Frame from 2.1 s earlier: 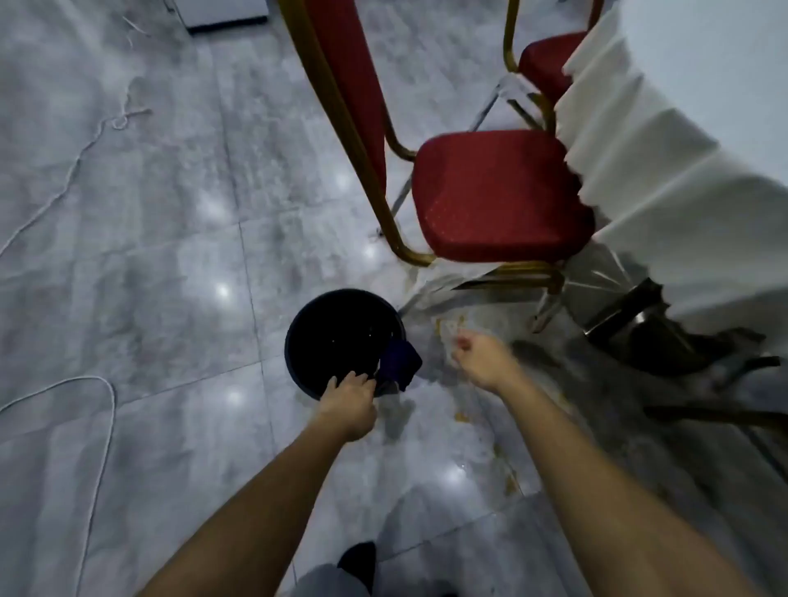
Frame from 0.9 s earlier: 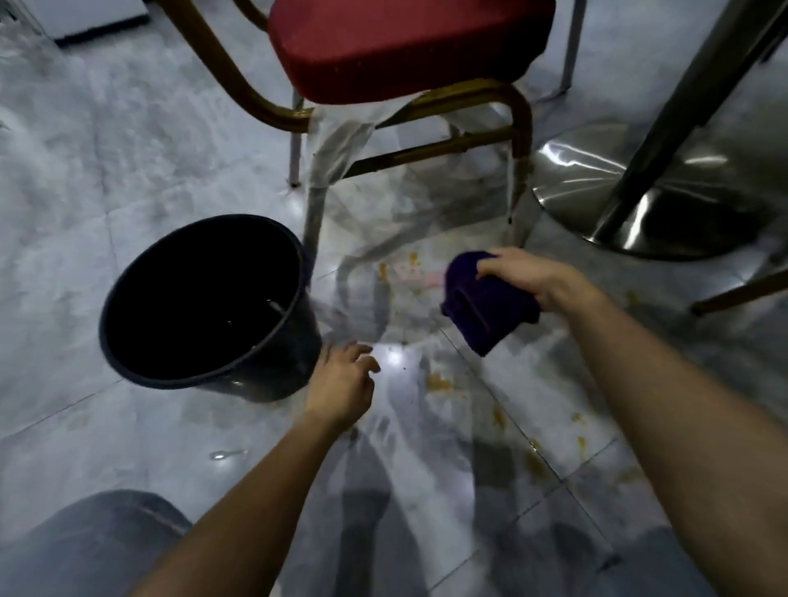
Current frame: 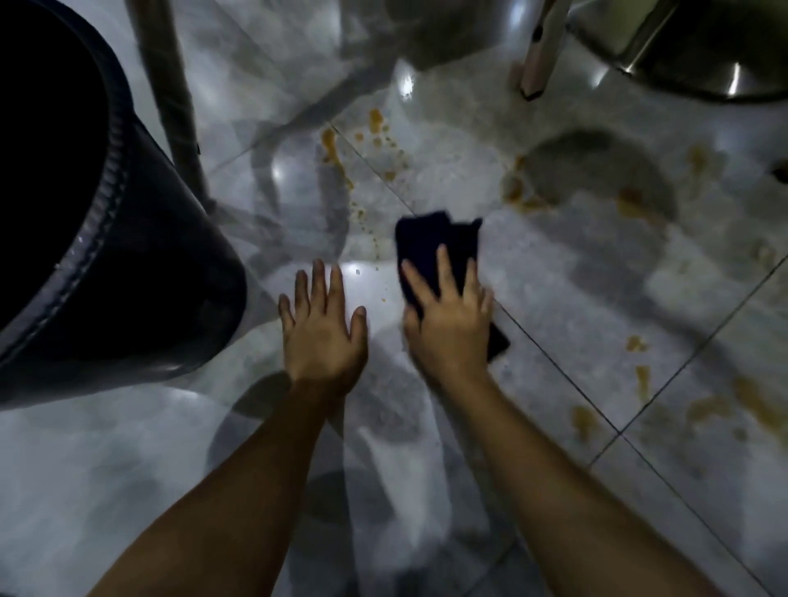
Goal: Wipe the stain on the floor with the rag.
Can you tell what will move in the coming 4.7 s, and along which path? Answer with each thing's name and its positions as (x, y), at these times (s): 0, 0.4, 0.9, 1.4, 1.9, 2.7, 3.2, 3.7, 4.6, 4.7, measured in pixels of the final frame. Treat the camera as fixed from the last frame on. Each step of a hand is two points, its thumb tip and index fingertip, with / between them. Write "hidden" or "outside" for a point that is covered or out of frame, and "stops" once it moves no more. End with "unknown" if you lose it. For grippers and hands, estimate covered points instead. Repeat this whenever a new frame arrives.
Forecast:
dark purple rag: (445, 286) (535, 311) (629, 497) (698, 562) (681, 418) outside outside outside outside outside
left hand: (357, 306)/(331, 266) (353, 305)/(330, 267) (490, 319)/(494, 277) (569, 348)/(566, 299) (573, 345)/(571, 296) (738, 424)/(739, 365) (764, 482)/(770, 417) (764, 482)/(773, 417) outside outside
right hand: (412, 325)/(410, 279) (482, 305)/(498, 271) (563, 480)/(579, 424) (665, 546)/(677, 483) (638, 399)/(633, 355) outside outside outside outside outside

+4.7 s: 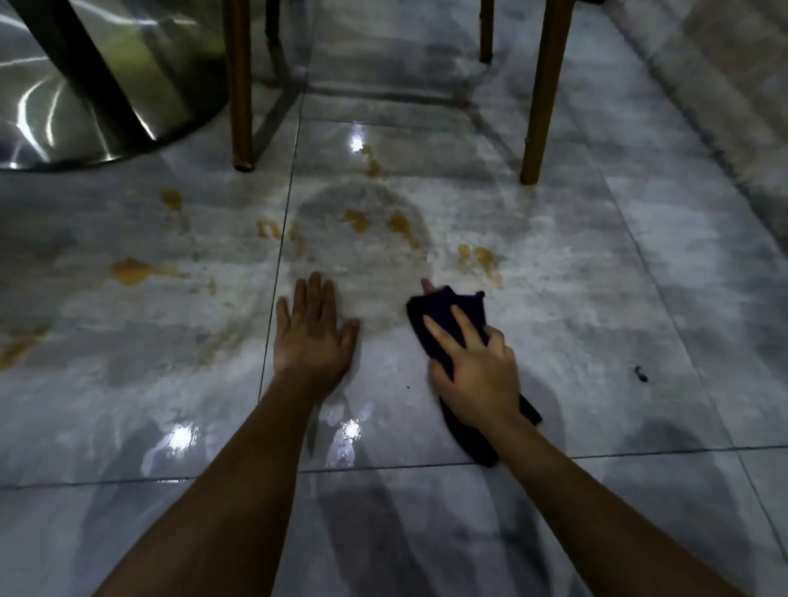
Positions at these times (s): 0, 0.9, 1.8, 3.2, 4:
dark purple rag: (468, 369) (453, 273) (392, 300) (338, 299) (262, 272)
left hand: (353, 315)/(324, 276) (353, 310)/(326, 272) (193, 314)/(142, 288) (192, 311)/(137, 284) (37, 382)/outside
right hand: (433, 362)/(428, 319) (419, 260)/(433, 230) (362, 292)/(356, 259) (300, 298)/(295, 265) (222, 264)/(230, 233)

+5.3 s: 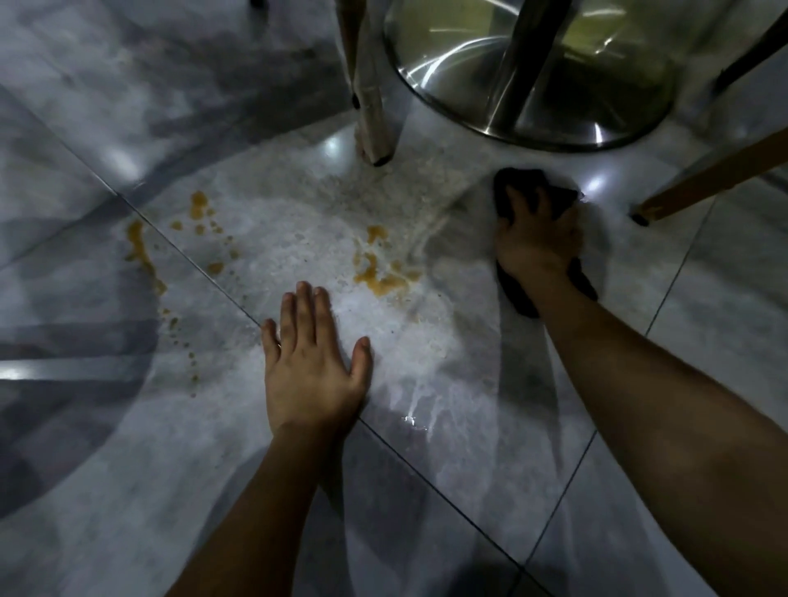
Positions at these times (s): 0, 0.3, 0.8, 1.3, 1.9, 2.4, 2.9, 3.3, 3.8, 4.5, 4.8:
dark purple rag: (539, 239) (546, 340) (474, 363) (397, 329) (375, 375) (335, 324) (301, 297) (197, 275) (317, 291) (220, 178) (236, 291)
left hand: (361, 333)/(312, 284) (361, 332)/(312, 283) (320, 367)/(265, 308) (309, 370)/(254, 314) (182, 371)/(117, 338) (152, 388)/(87, 355) (119, 336)/(60, 304) (122, 327)/(66, 297) stops
right hand: (498, 228)/(507, 197) (510, 312)/(517, 277) (437, 340)/(438, 293) (352, 325)/(336, 280) (328, 380)/(310, 332) (295, 337)/(274, 297) (256, 293)/(242, 254) (159, 294)/(124, 263) (260, 302)/(254, 257) (173, 176)/(166, 141) (206, 306)/(181, 276)

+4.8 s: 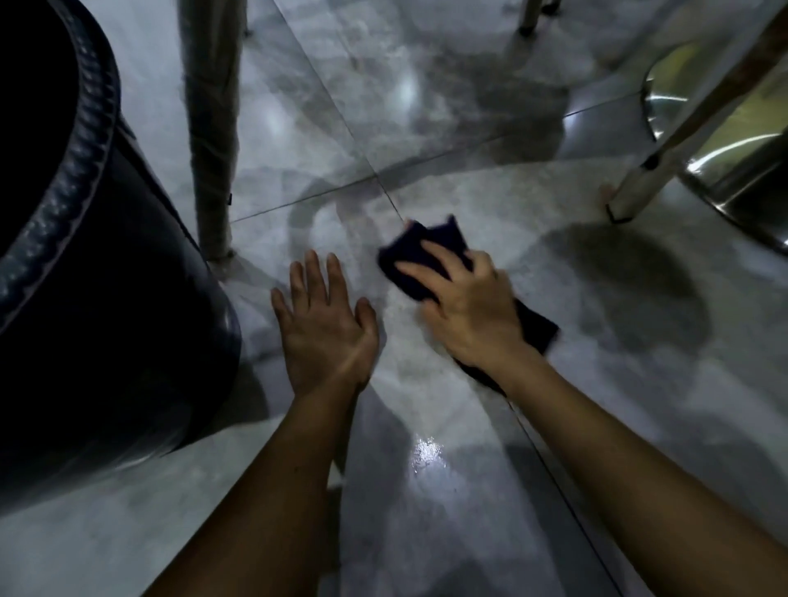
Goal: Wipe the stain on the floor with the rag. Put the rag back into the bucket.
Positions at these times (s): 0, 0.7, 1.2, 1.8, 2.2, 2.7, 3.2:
dark purple rag: (464, 303) (665, 591) (687, 588) outside outside outside (483, 211)
left hand: (361, 299)/(326, 256) (465, 310)/(442, 259) (571, 414)/(555, 353) (709, 515)/(670, 435) (779, 585)/(721, 474) (770, 572)/(725, 520) unknown
right hand: (436, 307)/(416, 269) (603, 561)/(591, 483) (647, 577)/(639, 500) outside/(771, 573) outside outside (587, 220)/(560, 192)

